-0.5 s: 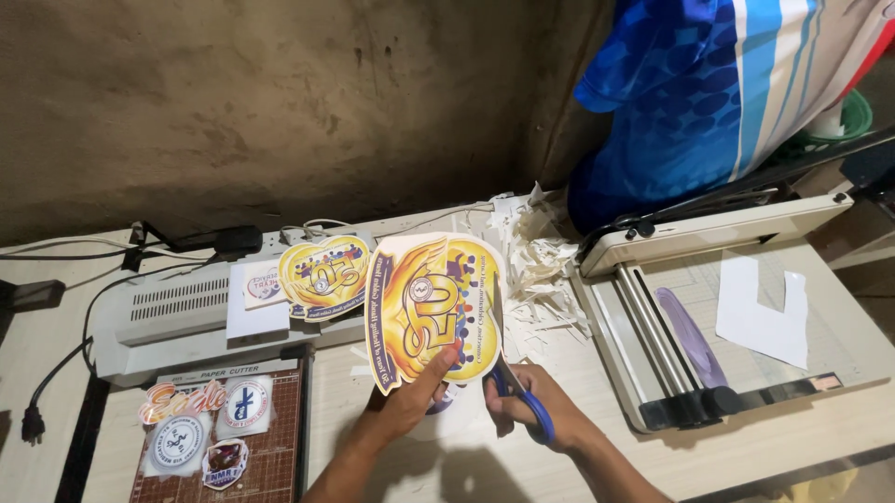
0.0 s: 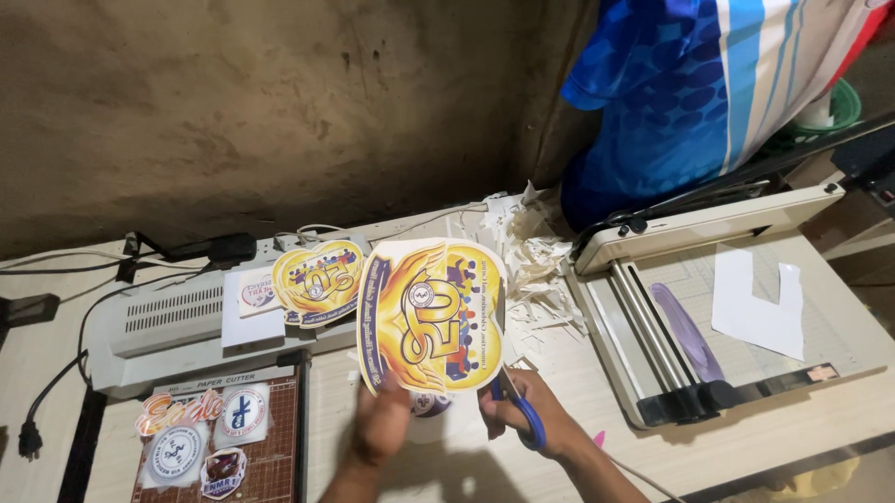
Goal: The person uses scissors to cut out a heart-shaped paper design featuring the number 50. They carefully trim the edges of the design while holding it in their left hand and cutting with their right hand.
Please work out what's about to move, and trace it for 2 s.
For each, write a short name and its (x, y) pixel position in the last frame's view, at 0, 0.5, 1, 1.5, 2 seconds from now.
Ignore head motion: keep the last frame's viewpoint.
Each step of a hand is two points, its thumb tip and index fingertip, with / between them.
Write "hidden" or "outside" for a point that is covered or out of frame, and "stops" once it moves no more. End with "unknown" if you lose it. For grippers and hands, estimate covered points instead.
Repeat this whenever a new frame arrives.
large yellow heart-shaped 50 paper design: (432, 316) (444, 321) (453, 328) (445, 325) (446, 339)
blue-handled scissors: (508, 387) (517, 387) (518, 397) (526, 388) (527, 372)
left hand: (389, 374)/(396, 345) (422, 362)/(435, 376) (433, 375)/(452, 374) (421, 368)/(439, 376) (417, 372)/(428, 395)
right hand: (485, 405)/(487, 406) (491, 400)/(492, 401) (484, 396)/(486, 396) (496, 390)/(497, 399) (506, 391)/(502, 390)

